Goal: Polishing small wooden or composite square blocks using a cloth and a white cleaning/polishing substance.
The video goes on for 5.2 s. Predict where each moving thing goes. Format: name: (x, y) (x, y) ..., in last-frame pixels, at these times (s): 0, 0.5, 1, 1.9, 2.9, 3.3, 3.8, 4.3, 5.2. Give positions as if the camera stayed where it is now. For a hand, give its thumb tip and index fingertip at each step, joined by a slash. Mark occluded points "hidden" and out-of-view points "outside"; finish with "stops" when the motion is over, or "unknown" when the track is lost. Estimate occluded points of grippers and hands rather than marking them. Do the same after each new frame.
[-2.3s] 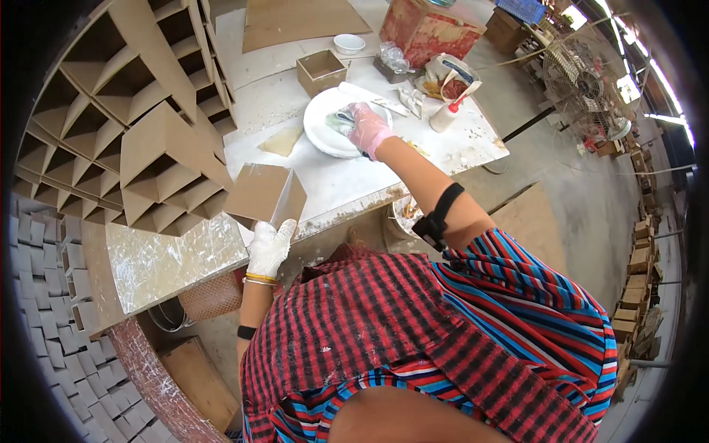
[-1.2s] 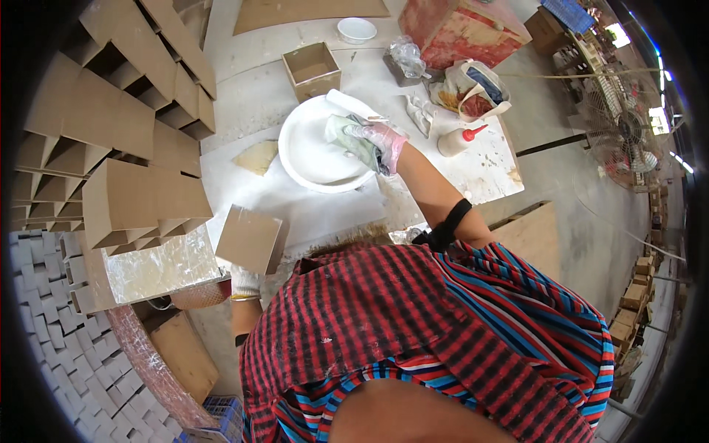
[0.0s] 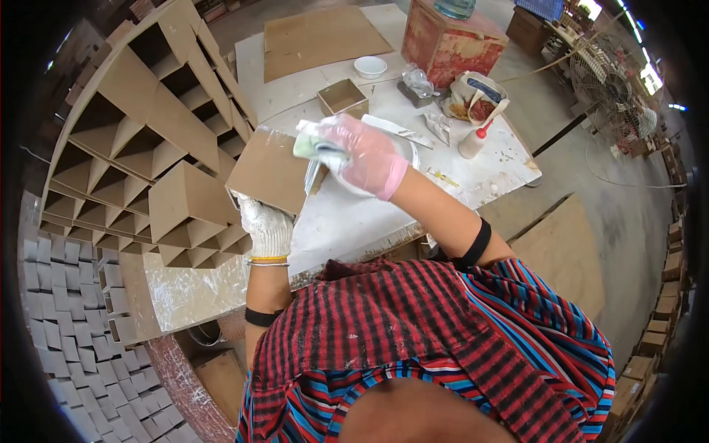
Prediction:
square open fiberboard box: (275, 169) (270, 162) (275, 185) (276, 202) (270, 213) (276, 203) (292, 213) (291, 205) (270, 200)
folded pale green cloth: (317, 146) (288, 197) (291, 154) (320, 159) (303, 177) (278, 235) (254, 212) (242, 164) (243, 172)
left hand: (238, 179)/(255, 160) (232, 175)/(257, 153) (228, 177)/(255, 161) (214, 213)/(242, 187) (260, 213)/(260, 199) (272, 204)/(280, 193) (267, 193)/(281, 181) (255, 184)/(271, 179) (215, 183)/(238, 168)
right hand: (335, 162)/(307, 131) (299, 204)/(272, 184) (303, 161)/(278, 140) (317, 166)/(316, 142) (302, 187)/(295, 157) (297, 225)/(260, 227) (270, 216)/(237, 210) (258, 172)/(229, 163) (265, 173)/(221, 168)

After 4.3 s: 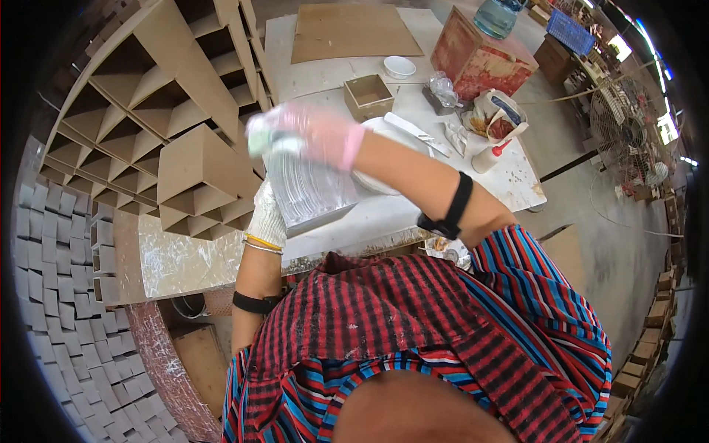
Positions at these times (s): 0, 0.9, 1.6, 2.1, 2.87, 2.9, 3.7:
square open fiberboard box: (307, 188) (286, 180) (287, 176) (300, 189) (314, 172) (313, 169) (288, 145)
folded pale green cloth: (270, 137) (275, 144) (272, 189) (268, 183) (323, 99) (324, 102) (278, 190)
left hand: (275, 161)/(291, 159) (234, 153)/(258, 143) (265, 153)/(286, 146) (281, 170)/(294, 164) (282, 168)/(294, 159) (287, 170)/(297, 159) (257, 153)/(277, 132)
right hand: (285, 148)/(258, 134) (295, 150)/(254, 136) (288, 184)/(251, 182) (288, 183)/(253, 182) (316, 94)/(312, 81) (317, 96)/(314, 84) (301, 186)/(276, 168)

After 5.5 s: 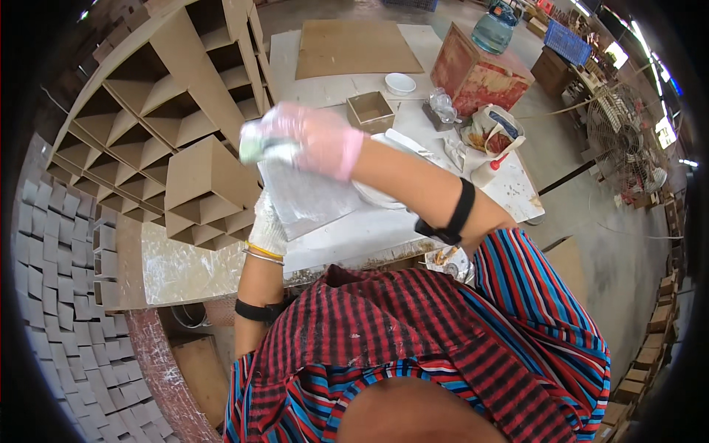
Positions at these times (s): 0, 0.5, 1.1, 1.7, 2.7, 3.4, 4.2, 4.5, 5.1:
square open fiberboard box: (307, 190) (309, 190) (303, 192) (292, 189) (311, 199) (302, 183) (288, 165) (294, 170) (302, 182)
folded pale green cloth: (264, 145) (279, 121) (299, 163) (294, 222) (296, 108) (323, 137) (323, 138) (322, 147) (294, 116)
left hand: (270, 171)/(291, 157) (271, 172)/(291, 165) (267, 162)/(298, 152) (258, 175)/(286, 168) (276, 178)/(292, 174) (265, 173)/(290, 157) (261, 159)/(282, 140) (264, 155)/(290, 141) (267, 167)/(290, 156)
right hand: (276, 161)/(249, 141) (284, 142)/(261, 123) (310, 173)/(287, 154) (311, 207)/(281, 198) (303, 118)/(294, 96) (327, 149)/(318, 117) (320, 167)/(311, 139) (328, 161)/(307, 143) (302, 138)/(283, 113)

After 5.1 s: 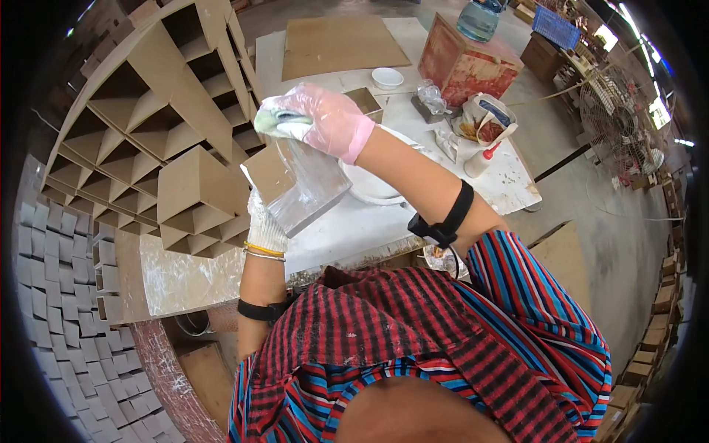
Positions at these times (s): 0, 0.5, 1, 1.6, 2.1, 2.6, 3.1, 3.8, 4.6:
square open fiberboard box: (295, 184) (291, 182) (290, 180) (300, 196) (295, 195) (287, 206) (303, 223) (298, 217) (296, 210)
folded pale green cloth: (279, 120) (268, 205) (280, 231) (269, 156) (331, 153) (406, 171) (457, 253) (467, 269) (414, 188)
left hand: (259, 171)/(281, 158) (260, 178)/(278, 164) (270, 177)/(286, 167) (270, 175)/(284, 162) (268, 181)/(283, 172) (256, 196)/(274, 186) (274, 206)/(292, 203) (272, 201)/(291, 199) (268, 196)/(285, 183)
right hand: (289, 141)/(269, 118) (283, 204)/(242, 191) (292, 216)/(263, 210) (284, 176)/(259, 150) (327, 125)/(296, 133) (400, 167)/(400, 154) (460, 242)/(465, 241) (473, 259)/(465, 257) (422, 172)/(395, 163)

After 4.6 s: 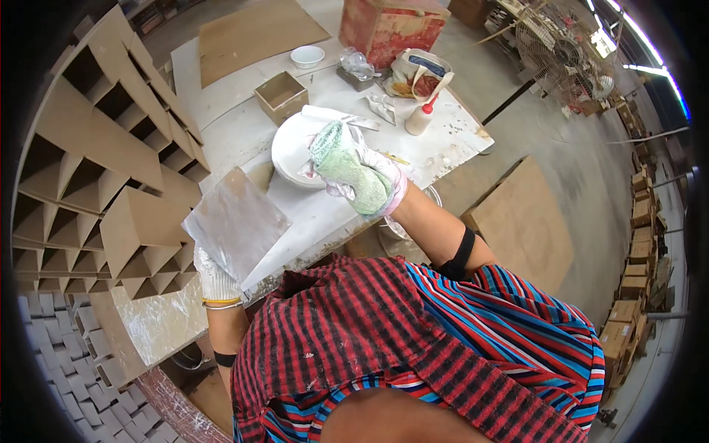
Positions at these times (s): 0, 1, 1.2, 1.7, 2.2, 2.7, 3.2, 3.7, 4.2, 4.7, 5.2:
square open fiberboard box: (236, 225) (242, 220) (244, 224) (242, 225) (220, 224) (233, 234) (223, 234) (246, 227) (247, 238) (233, 208) (229, 214)
folded pale green cloth: (347, 166) (209, 247) (172, 196) (177, 189) (247, 240) (228, 188) (275, 263) (199, 194) (230, 159) (248, 150) (272, 176)
left hand: (204, 220)/(217, 201) (215, 215)/(228, 202) (202, 219)/(220, 203) (198, 214)/(218, 196) (185, 221)/(202, 198) (236, 231)/(218, 207) (190, 226)/(203, 204) (206, 207)/(221, 193) (215, 236)/(220, 221) (207, 231)/(212, 210) (209, 225)/(220, 204)
right hand: (351, 147)/(320, 145) (227, 243)/(187, 245) (196, 213)/(155, 202) (197, 201)/(162, 190) (258, 229)/(221, 231) (242, 193)/(211, 176) (284, 257)/(246, 257) (220, 211)/(179, 208) (218, 154)/(213, 143) (246, 141)/(238, 136) (269, 152)/(251, 150)

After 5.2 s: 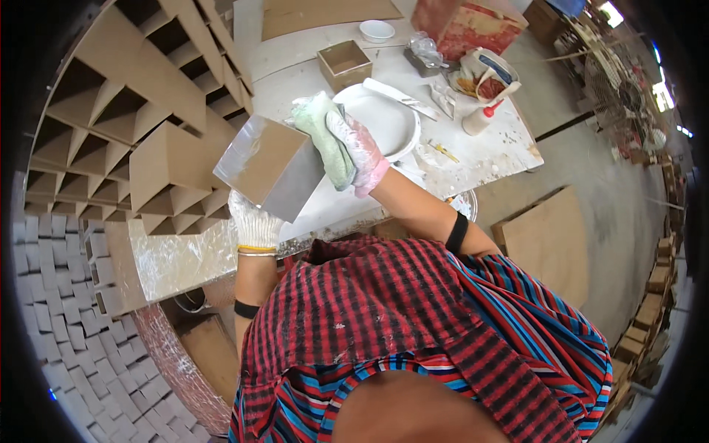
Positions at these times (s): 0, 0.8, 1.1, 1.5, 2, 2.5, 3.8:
square open fiberboard box: (270, 167) (257, 156) (256, 146) (260, 145) (272, 156) (272, 172) (269, 173)
folded pale green cloth: (326, 138) (278, 159) (273, 190) (302, 138) (289, 115) (274, 157) (242, 211)
left hand: (247, 174)/(262, 155) (236, 151)/(256, 131) (227, 153)/(243, 134) (227, 150)/(247, 130) (242, 151)/(265, 133) (236, 156)/(262, 139) (236, 164)/(255, 158)
right hand: (329, 113)/(309, 107) (286, 170)/(268, 149) (288, 199)/(256, 175) (304, 156)/(295, 128) (300, 129)/(279, 102) (289, 166)/(255, 154) (265, 203)/(220, 205)

